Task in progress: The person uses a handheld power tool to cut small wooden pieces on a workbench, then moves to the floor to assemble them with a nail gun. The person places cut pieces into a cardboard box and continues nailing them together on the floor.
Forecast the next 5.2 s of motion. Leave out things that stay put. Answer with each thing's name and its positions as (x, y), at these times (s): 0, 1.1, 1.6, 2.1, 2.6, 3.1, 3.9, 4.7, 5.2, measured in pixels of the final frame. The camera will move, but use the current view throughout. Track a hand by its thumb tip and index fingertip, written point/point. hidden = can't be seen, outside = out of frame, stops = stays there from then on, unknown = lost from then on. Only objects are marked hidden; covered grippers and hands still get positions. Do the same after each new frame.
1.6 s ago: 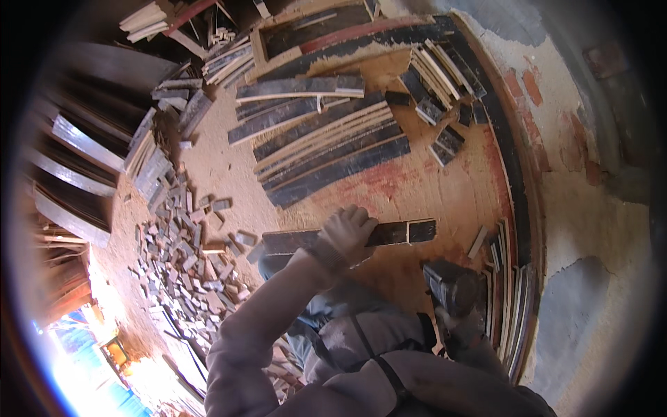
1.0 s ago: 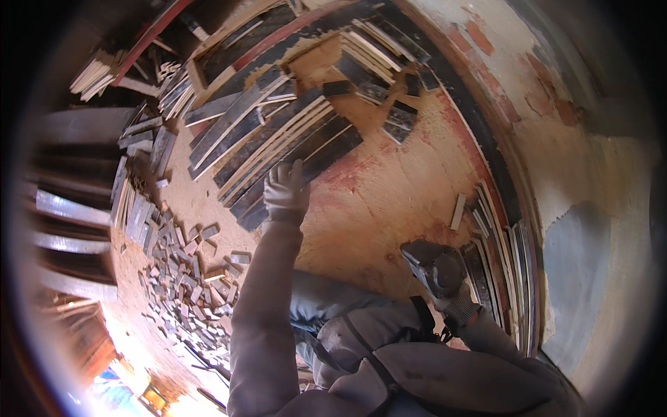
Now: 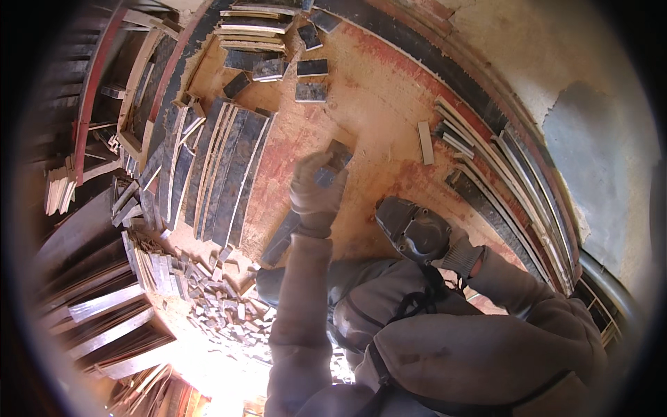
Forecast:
black nail gun: (413, 229) (418, 209) (389, 179) (388, 189) (400, 199) (406, 238) (411, 224) stops
long dark plywood strip: (304, 205) (308, 201) (299, 215) (297, 223) (290, 236) (215, 218) (180, 162) stops
long dark plywood strip: (240, 179) (240, 179) (240, 179) (240, 179) (240, 179) (240, 179) (240, 179) (268, 202) (316, 218)
long dark plywood strip: (202, 160) (202, 160) (202, 160) (202, 160) (202, 160) (202, 160) (236, 181) (236, 175) (236, 175)
small dark plywood block: (332, 164) (336, 155) (328, 169) (326, 177) (318, 190) (227, 153) (195, 113) stops
left hand: (345, 172)/(330, 158) (345, 161)/(326, 150) (331, 175)/(318, 165) (333, 188)/(315, 174) (314, 216)/(291, 201) (216, 214)/(189, 201) (238, 195)/(207, 184) (282, 201)/(262, 189) (319, 152)/(304, 124)
right hand: (412, 249)/(407, 226) (410, 227)/(406, 202) (383, 199)/(385, 182) (386, 223)/(385, 203) (393, 232)/(395, 223) (400, 254)/(397, 229) (408, 247)/(407, 226) (412, 232)/(401, 221) (412, 233)/(403, 212)

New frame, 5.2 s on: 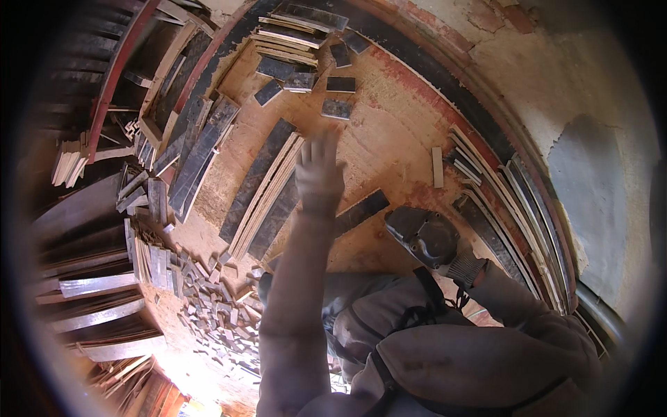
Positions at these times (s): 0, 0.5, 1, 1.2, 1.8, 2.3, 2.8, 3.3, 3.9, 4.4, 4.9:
black nail gun: (422, 236) (440, 240) (443, 250) (446, 247) (431, 248) (420, 240) (428, 244) (416, 245) (426, 248) (432, 258) (427, 257)
long dark plywood strip: (328, 225) (328, 225) (337, 227) (339, 226) (335, 226) (331, 228) (330, 233) (330, 238) (331, 241) (255, 200) (222, 166)
small worn gray plywood block: (337, 108) (364, 185) (374, 199) (375, 199) (372, 200) (372, 202) (377, 205) (376, 208) (377, 210) (285, 149) (246, 127)
left hand: (344, 163)/(334, 135) (375, 192)/(370, 168) (384, 210)/(373, 191) (385, 208)/(376, 193) (383, 206)/(373, 191) (377, 204)/(371, 190) (376, 213)/(368, 199) (372, 220)/(363, 205) (365, 229)/(352, 211) (267, 206)/(243, 189) (285, 102)/(287, 80)
right hand: (422, 245)/(415, 227) (450, 244)/(435, 232) (438, 269)/(444, 246) (443, 267)/(444, 244) (429, 266)/(431, 231) (412, 262)/(418, 228) (425, 260)/(428, 241) (410, 270)/(405, 249) (415, 266)/(417, 247) (428, 274)/(426, 257) (421, 289)/(434, 259)

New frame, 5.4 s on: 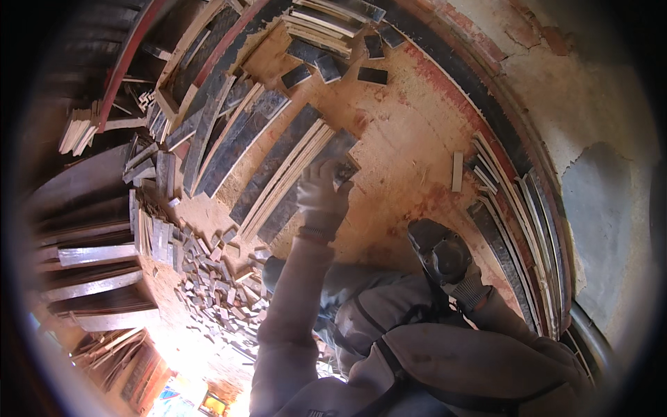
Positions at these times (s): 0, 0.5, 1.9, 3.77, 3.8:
black nail gun: (439, 252) (439, 254) (435, 208) (441, 248) (442, 248)
long dark plywood strip: (306, 186) (327, 211) (331, 217) (219, 122) (219, 122)
small dark plywood block: (343, 170) (374, 177) (377, 180) (245, 75) (245, 75)
left hand: (347, 181)/(334, 163) (373, 196)/(364, 173) (377, 189)/(369, 177) (298, 199)/(260, 162) (301, 201)/(265, 163)
right hand: (430, 276)/(442, 247) (430, 276)/(439, 245) (419, 231)/(422, 203) (459, 241)/(442, 236) (459, 241)/(442, 236)

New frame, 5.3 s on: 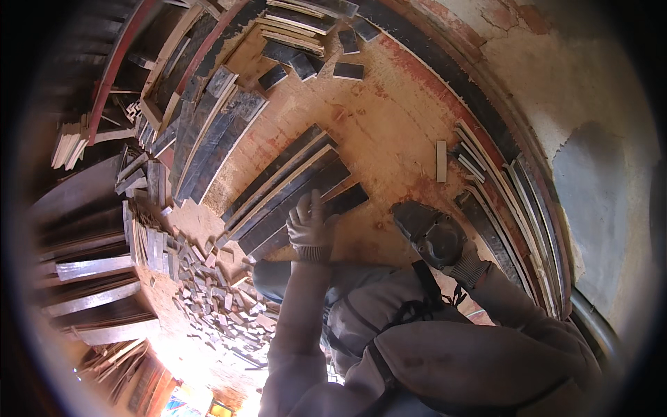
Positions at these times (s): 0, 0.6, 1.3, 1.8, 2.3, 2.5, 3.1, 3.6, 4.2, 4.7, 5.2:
black nail gun: (428, 234) (430, 229) (434, 227) (433, 231) (432, 232) (432, 232) (414, 227) (403, 239) (419, 248) (428, 244) (430, 249)
long dark plywood strip: (310, 222) (323, 211) (335, 211) (329, 219) (326, 220) (326, 220) (317, 226) (316, 230) (316, 233) (317, 237) (300, 205)
small black plywood block: (348, 71) (348, 71) (371, 159) (360, 198) (358, 196) (359, 196) (358, 200) (361, 200) (363, 205) (361, 207) (349, 158)
left hand: (334, 219)/(318, 193) (345, 212)/(334, 189) (382, 164)/(380, 139) (368, 205)/(358, 186) (363, 205)/(355, 187) (363, 206)/(355, 188) (356, 208)/(349, 194) (354, 215)/(343, 201) (320, 244)/(316, 227) (316, 242)/(313, 226) (295, 211)/(275, 194)
right hand: (447, 224)/(428, 216) (450, 218)/(430, 216) (453, 224)/(432, 217) (433, 239)/(425, 220) (428, 245)/(424, 225) (441, 234)/(427, 225) (406, 250)/(402, 233) (392, 252)/(388, 237) (406, 269)/(409, 256) (427, 258)/(425, 240) (437, 263)/(426, 249)

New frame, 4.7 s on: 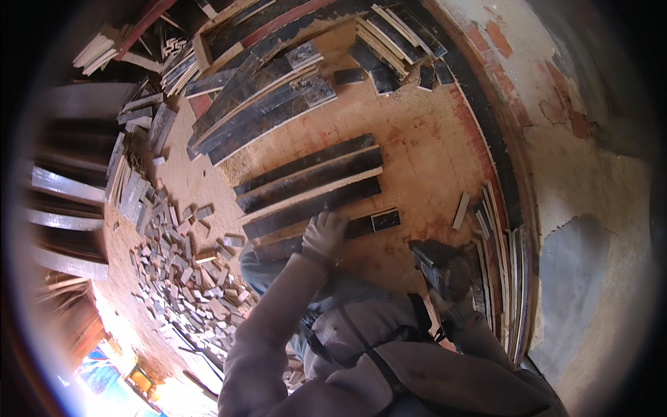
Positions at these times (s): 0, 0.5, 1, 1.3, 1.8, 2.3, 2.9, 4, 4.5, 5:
black nail gun: (442, 271) (440, 277) (439, 272) (442, 271) (443, 274) (444, 271) (445, 267) (441, 245) (429, 250) (437, 277)
long dark plywood strip: (327, 235) (330, 197) (272, 122) stops
long dark plywood strip: (312, 206) (312, 206) (312, 206) (312, 206) (309, 203) (334, 214) (334, 213) (332, 218) (332, 223) (324, 229)
small black plywood block: (386, 220) (404, 171) (370, 138) (349, 120) (317, 94) stops
small dark plywood block: (382, 80) (382, 80) (383, 77) (378, 98) (364, 189) (392, 204) (390, 202) (391, 206) (389, 210) (389, 213)
left hand: (342, 238)/(345, 221) (357, 198)/(354, 173) (408, 89)/(379, 66) (400, 115)/(389, 91) (376, 200)/(377, 180) (402, 218)/(402, 195) (400, 214)/(398, 192) (391, 213)/(392, 195) (386, 221)/(380, 198) (347, 230)/(351, 213)
right hand: (439, 283)/(439, 267) (443, 291)/(434, 276) (445, 281)/(439, 267) (454, 284)/(444, 270) (438, 287)/(439, 270) (463, 268)/(445, 259) (436, 286)/(441, 264) (430, 261)/(434, 247) (419, 267)/(423, 249) (447, 281)/(440, 267)

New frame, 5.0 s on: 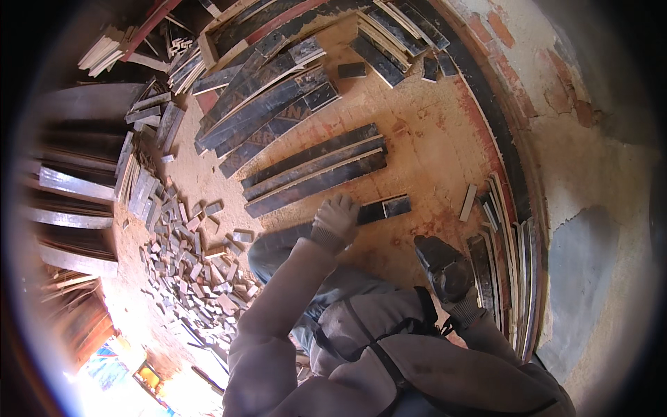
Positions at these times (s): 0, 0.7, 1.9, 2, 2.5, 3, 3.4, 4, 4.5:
black nail gun: (444, 270) (448, 264) (452, 263) (456, 263) (460, 260) (461, 260) (447, 256) stops
long dark plywood strip: (332, 223) (266, 109) (323, 133) stops
long dark plywood strip: (316, 182) (316, 182) (352, 205) (353, 206) (352, 203) (352, 207) (352, 210) (343, 220) (344, 222)
small dark plywood block: (396, 206) hidden (334, 66) (334, 66) (334, 66) (334, 66) (334, 66) (334, 66) hidden
small black plywood block: (352, 70) (341, 51) (403, 205) (400, 206) (396, 204) (395, 203) (397, 206) (397, 212) (397, 214)
left hand: (353, 223)/(357, 206) (366, 70)/(363, 46) (417, 214)/(422, 189) (416, 214)/(421, 190) (413, 210)/(419, 191) (415, 210)/(416, 192) (414, 211)/(413, 195) (400, 221)/(397, 203) (394, 226)/(387, 200)
right hand: (453, 274)/(447, 260) (466, 264)/(454, 251) (470, 265)/(456, 254) (455, 278)/(453, 259) (452, 274)/(459, 248) (456, 270)/(460, 249) (434, 274)/(439, 253) (437, 263)/(444, 243) (440, 266)/(445, 250)

